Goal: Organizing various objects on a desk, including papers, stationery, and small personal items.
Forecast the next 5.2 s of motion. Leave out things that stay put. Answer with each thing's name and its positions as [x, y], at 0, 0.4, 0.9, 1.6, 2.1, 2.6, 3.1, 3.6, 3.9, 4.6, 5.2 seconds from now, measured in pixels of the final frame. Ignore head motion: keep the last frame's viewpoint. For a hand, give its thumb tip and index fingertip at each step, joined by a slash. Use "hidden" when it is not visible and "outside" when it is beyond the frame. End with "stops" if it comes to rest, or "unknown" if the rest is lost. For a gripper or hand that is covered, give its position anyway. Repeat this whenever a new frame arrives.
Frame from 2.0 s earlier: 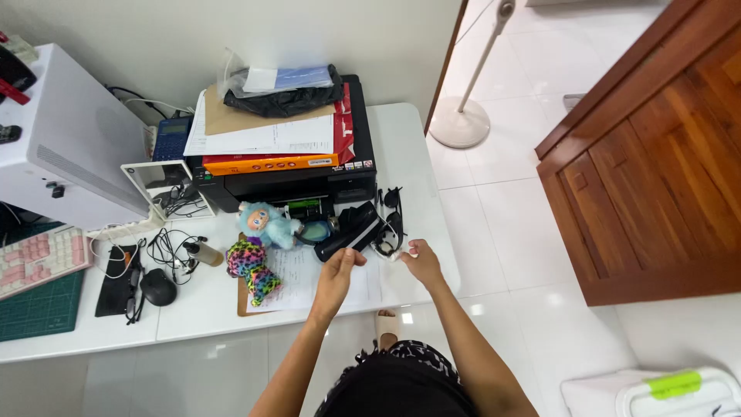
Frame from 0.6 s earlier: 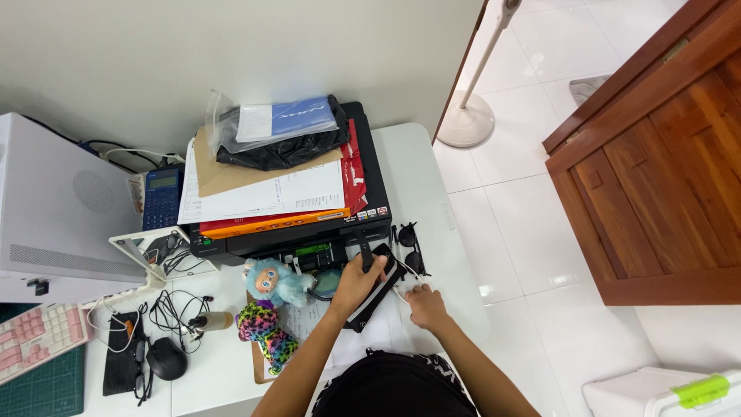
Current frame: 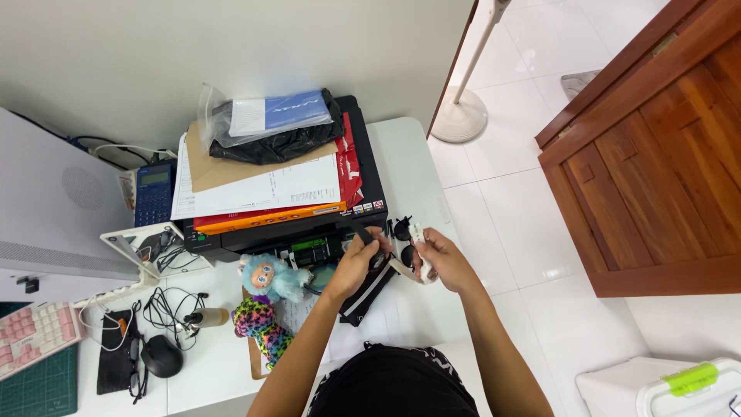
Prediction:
bunch of black and white wristwatches: [399, 255] [380, 229] [372, 237] [389, 238] [410, 243] [448, 252] [563, 367] outside outside outside hidden
left hand: [374, 240]/[381, 232] [376, 226]/[383, 227] [405, 253]/[379, 231] [391, 230]/[391, 232] [388, 233]/[398, 242] [430, 234]/[439, 236] [555, 334]/[557, 359] outside outside outside unknown
right hand: [415, 246]/[410, 250] [388, 227]/[385, 226] [391, 222]/[388, 219] [398, 237]/[394, 224] [419, 239]/[421, 222] [460, 257]/[465, 243] [537, 383]/[557, 362] outside outside outside unknown

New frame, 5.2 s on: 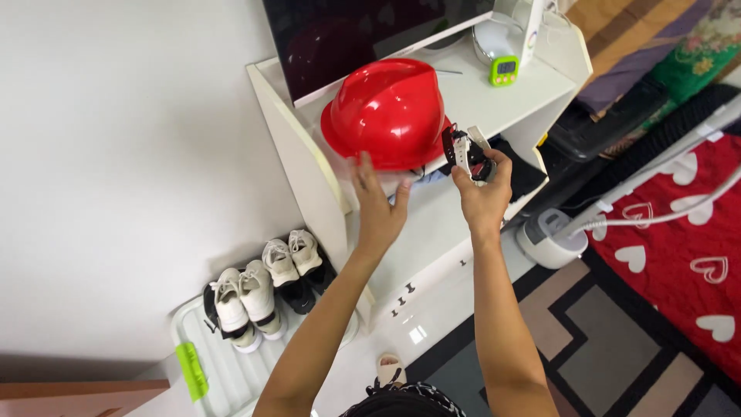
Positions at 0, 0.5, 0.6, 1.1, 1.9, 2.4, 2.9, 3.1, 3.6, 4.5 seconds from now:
bunch of black and white wristwatches: [468, 154] [411, 107] [391, 114] [370, 139] [321, 194] stops
red hard hat: [386, 114] [429, 91] [431, 94] [463, 96] stops
left hand: [409, 180]/[362, 152] [439, 156]/[417, 132] [435, 169]/[414, 145] [408, 218]/[397, 191] [247, 361]/[210, 353] outside outside unknown
right hand: [456, 165]/[485, 151] [406, 133]/[425, 106] [388, 140]/[402, 112] [362, 161]/[375, 131] [260, 271]/[255, 260] outside outside unknown

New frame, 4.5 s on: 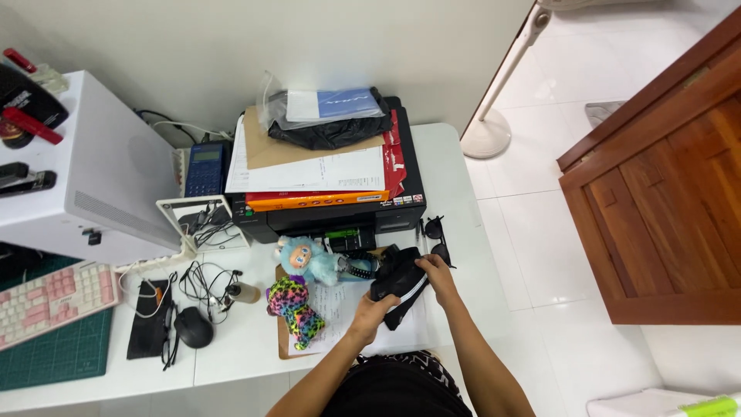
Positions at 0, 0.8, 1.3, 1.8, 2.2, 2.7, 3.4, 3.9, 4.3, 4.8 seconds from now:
black waist pouch with reflective stripe: [399, 284] [392, 206] [391, 191] [473, 251] [597, 347] outside outside outside outside outside
left hand: [397, 298]/[395, 294] [378, 252]/[409, 212] [376, 197]/[402, 183] [455, 235]/[483, 233] [605, 345]/[597, 323] outside outside outside outside outside
right hand: [416, 261]/[419, 257] [466, 207]/[438, 203] [404, 279]/[407, 237] [488, 265]/[459, 245] [631, 360]/[623, 337] outside outside outside outside outside

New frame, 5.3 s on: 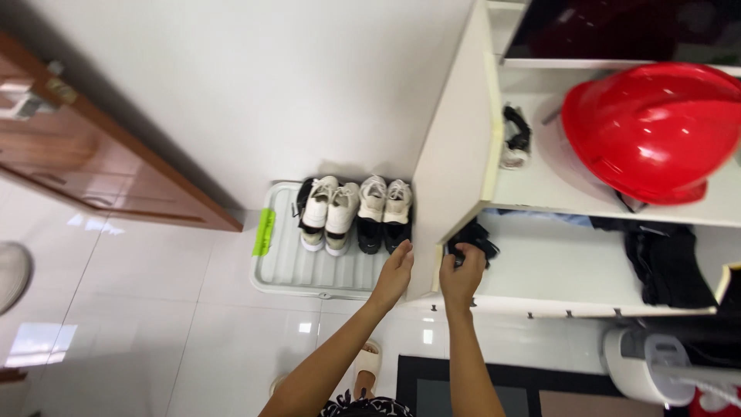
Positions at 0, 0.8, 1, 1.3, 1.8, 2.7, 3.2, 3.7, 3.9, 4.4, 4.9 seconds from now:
left hand: [411, 254]/[407, 241] outside outside outside outside outside outside outside outside outside outside
right hand: [446, 256]/[457, 244] outside outside outside outside outside outside outside outside outside outside

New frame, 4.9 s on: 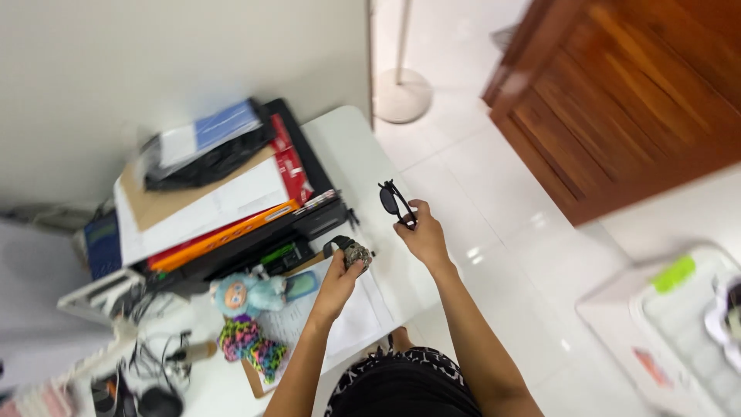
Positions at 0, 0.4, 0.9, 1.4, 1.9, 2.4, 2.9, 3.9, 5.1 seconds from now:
chunky camouflage wristwatch: [353, 253] [482, 281] outside outside outside outside outside outside hidden
black sunglasses: [397, 207] [534, 280] outside outside outside outside outside outside hidden
left hand: [359, 261]/[360, 248] [472, 290]/[475, 266] outside outside outside outside outside outside outside
right hand: [397, 226]/[412, 204] [533, 295]/[551, 284] outside outside outside outside outside outside outside

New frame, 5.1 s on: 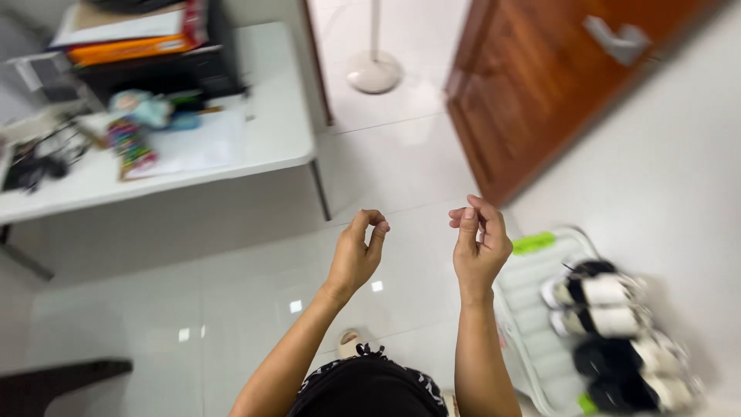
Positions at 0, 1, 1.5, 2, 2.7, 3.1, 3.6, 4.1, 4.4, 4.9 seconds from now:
rainbow leopard plush toy: [131, 145] [131, 145] [131, 145] [139, 148] [46, 89] [29, 89] [30, 88] [85, 104] [96, 95] [172, 53]
light blue plush doll: [142, 108] [142, 108] [142, 108] [142, 108] [142, 108] [123, 140] [125, 113] [107, 87] [119, 82] [219, 71]
left hand: [385, 226]/[379, 225] [31, 200]/[60, 198] [44, 148]/[47, 149] [74, 136]/[84, 141] [56, 91]/[67, 92] [24, 86]/[31, 85] [34, 83]/[42, 82] [75, 104]/[102, 105] [93, 101]/[111, 98] [178, 53]/[190, 52]
right hand: [468, 209]/[468, 200] [119, 127]/[118, 124] [103, 127]/[107, 125] [135, 161]/[156, 144] [115, 102]/[121, 96] [103, 159]/[133, 135] [118, 122]/[135, 112] [83, 101]/[107, 93] [91, 82]/[140, 83] [208, 62]/[232, 69]

